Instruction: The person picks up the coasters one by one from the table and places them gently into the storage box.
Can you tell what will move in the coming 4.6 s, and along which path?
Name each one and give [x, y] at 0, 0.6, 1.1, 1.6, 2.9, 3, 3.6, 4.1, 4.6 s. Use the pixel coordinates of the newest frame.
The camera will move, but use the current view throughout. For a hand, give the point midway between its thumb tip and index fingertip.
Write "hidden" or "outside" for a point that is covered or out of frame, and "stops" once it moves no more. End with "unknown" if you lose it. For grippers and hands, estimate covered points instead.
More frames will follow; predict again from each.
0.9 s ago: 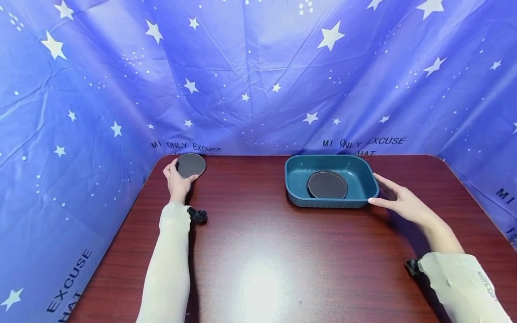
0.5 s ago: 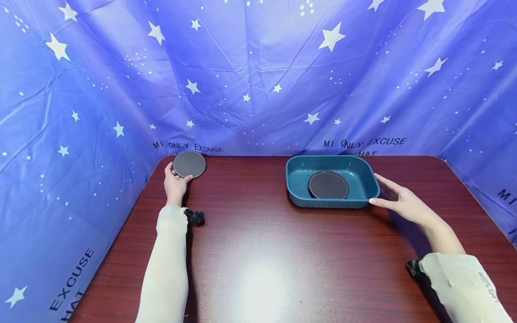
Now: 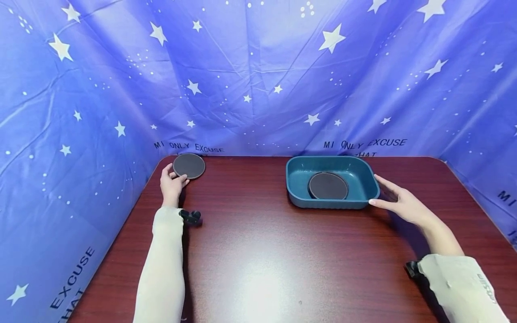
round dark gray coaster: [189, 166] [192, 160] [199, 154] [215, 150] [280, 159] [285, 161] [313, 175] [323, 181] [327, 182]
left hand: [181, 170] [183, 164] [190, 157] [204, 153] [269, 158] [275, 160] [302, 167] [316, 171] [320, 174]

